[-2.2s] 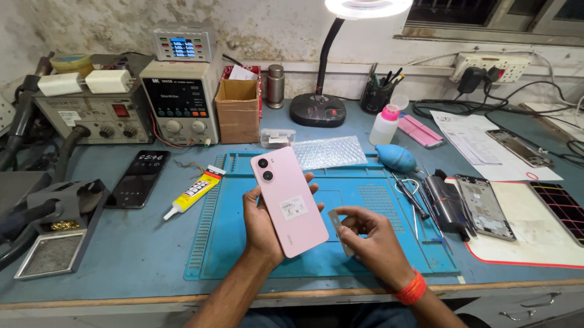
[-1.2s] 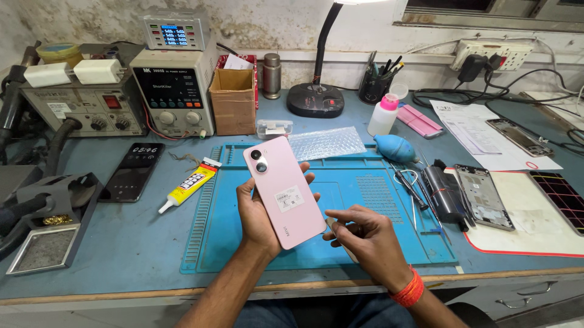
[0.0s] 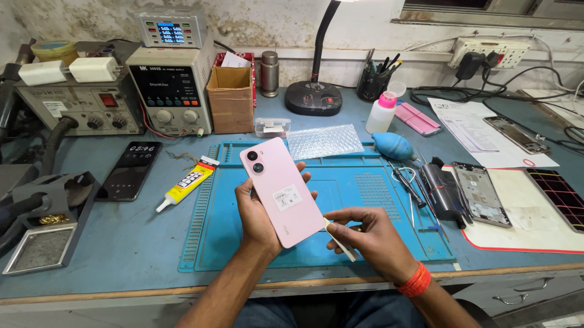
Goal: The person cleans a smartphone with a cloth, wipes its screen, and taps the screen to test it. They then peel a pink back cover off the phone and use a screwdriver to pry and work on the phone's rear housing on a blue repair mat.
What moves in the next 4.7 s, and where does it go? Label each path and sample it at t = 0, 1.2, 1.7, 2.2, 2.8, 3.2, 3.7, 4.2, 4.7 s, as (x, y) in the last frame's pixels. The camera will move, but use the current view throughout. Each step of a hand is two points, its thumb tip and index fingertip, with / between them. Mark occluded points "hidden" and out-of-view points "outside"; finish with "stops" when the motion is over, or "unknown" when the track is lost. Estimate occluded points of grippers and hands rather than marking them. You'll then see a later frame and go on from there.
pink smartphone: (283, 192) (287, 199) (293, 202) (298, 207) (304, 208) (308, 209) (308, 215) (320, 166) (303, 187)
pink phone back cover with grey inside: (283, 192) (289, 198) (298, 199) (311, 195) (323, 193) (330, 192) (319, 204) (334, 152) (322, 170)
flat metal pry tool: (340, 241) hidden (405, 195) stops
left hand: (253, 177)/(287, 156) (267, 172)/(300, 175) (264, 180)/(302, 176) (279, 177)/(296, 159) (288, 176)/(316, 170) (293, 175)/(316, 160) (281, 166)/(330, 180) (288, 165)/(299, 148) (319, 201)/(287, 156)
right hand: (330, 226)/(322, 218) (391, 189)/(397, 185) (326, 235)/(328, 184) (327, 233)/(319, 194) (343, 228)/(330, 190) (350, 227)/(336, 192) (341, 228)/(325, 192) (341, 180)/(343, 179) (327, 191)/(328, 199)

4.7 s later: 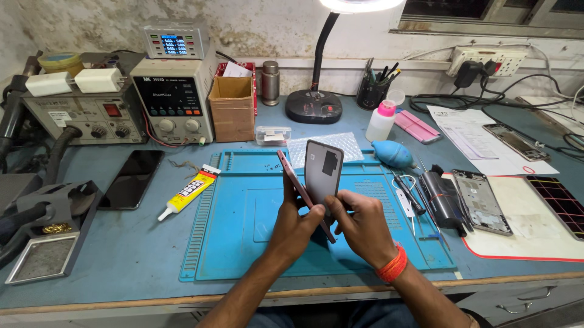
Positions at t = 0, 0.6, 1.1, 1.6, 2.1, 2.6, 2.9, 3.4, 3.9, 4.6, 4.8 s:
pink smartphone: (304, 195) (303, 194) (291, 195) (291, 196) (295, 195) (294, 194) (292, 195) (303, 210) (309, 236) (323, 242) (325, 239)
pink phone back cover with grey inside: (322, 179) (319, 180) (300, 185) (297, 187) (300, 186) (303, 186) (304, 184) (351, 168) (361, 169) (338, 162) (338, 162)
left hand: (320, 210)/(288, 164) (328, 222)/(284, 159) (320, 217)/(293, 174) (314, 213)/(285, 169) (316, 211)/(278, 166) (315, 211)/(281, 165) (313, 210)/(290, 169) (302, 206)/(311, 198) (308, 234)/(320, 213) (320, 262)/(337, 206) (321, 266)/(341, 211)
right hand: (327, 199)/(329, 207) (328, 197)/(329, 209) (328, 231)/(321, 222) (324, 217)/(321, 214) (327, 213)/(328, 215) (331, 207)/(332, 212) (336, 203)/(336, 208) (377, 183)/(378, 175) (391, 178)/(394, 171) (414, 159)/(415, 157) (404, 195)/(412, 186)

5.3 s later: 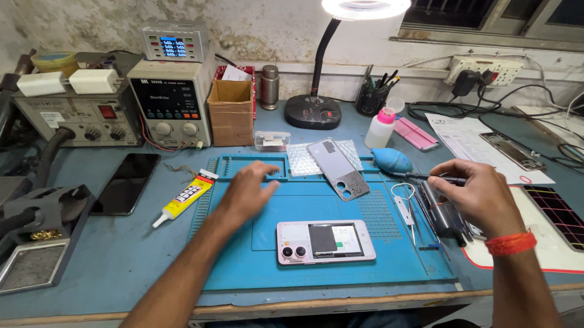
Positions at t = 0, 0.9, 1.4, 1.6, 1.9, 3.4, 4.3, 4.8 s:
black precision screwdriver: (436, 179) (402, 181) (401, 181) (400, 181) (399, 182) (399, 183) (389, 186) (377, 192)
left hand: (276, 185)/(278, 170) (272, 173)/(281, 167) (268, 172)/(274, 165) (278, 177)/(283, 167) (278, 176)/(279, 170) (262, 169)/(267, 171) (268, 171)/(273, 163) (271, 200)/(275, 195)
right hand: (435, 182)/(437, 177) (399, 183)/(398, 180) (398, 182)/(396, 180) (396, 182)/(394, 180) (397, 183)/(395, 181) (397, 184)/(395, 181) (384, 187)/(382, 183) (371, 194)/(368, 189)

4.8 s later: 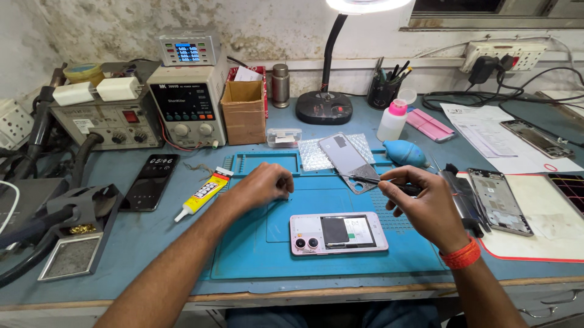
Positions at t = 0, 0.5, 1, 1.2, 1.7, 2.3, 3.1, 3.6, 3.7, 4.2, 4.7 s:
black precision screwdriver: (388, 183) (373, 185) stops
left hand: (285, 195)/(289, 191) (286, 169)/(288, 160) (282, 168)/(284, 165) (275, 168)/(282, 167) (278, 163)/(282, 166) (278, 167)/(285, 156) (283, 181)/(294, 175) (276, 172)/(275, 164) (277, 173)/(275, 165) (273, 171)/(272, 165) (267, 168)/(267, 163)

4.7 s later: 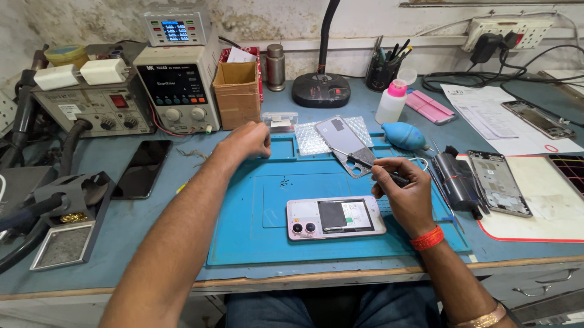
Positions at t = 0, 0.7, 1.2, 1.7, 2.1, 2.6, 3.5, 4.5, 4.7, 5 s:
black precision screwdriver: (375, 169) (375, 168) (375, 169) (374, 169) (375, 169) (360, 170) (349, 171) (357, 170) (356, 170) (358, 175)
left hand: (263, 153)/(263, 149) (264, 154)/(269, 137) (264, 152)/(274, 137) (279, 177)/(286, 164) (282, 173)/(286, 160) (307, 201)/(308, 173) (314, 202)/(314, 176) (316, 204)/(318, 183) (315, 202)/(320, 183) (322, 208)/(327, 187)
right hand: (374, 171)/(373, 165) (375, 170)/(374, 163) (376, 171)/(375, 165) (374, 171)/(373, 165) (374, 172)/(376, 168) (365, 171)/(364, 164) (353, 170)/(355, 153) (359, 169)/(371, 136) stops

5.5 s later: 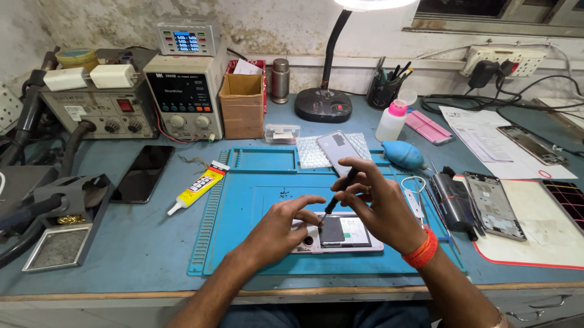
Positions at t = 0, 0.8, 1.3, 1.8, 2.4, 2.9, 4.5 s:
black precision screwdriver: (339, 193) (322, 201) (327, 193) stops
left hand: (306, 231)/(324, 201) (302, 234)/(318, 194) (295, 266)/(306, 204) (305, 249)/(307, 211) (307, 251)/(308, 199) (301, 251)/(315, 201) (302, 252)/(313, 208)
right hand: (340, 198)/(343, 161) (326, 204)/(315, 169) (332, 192)/(323, 155) stops

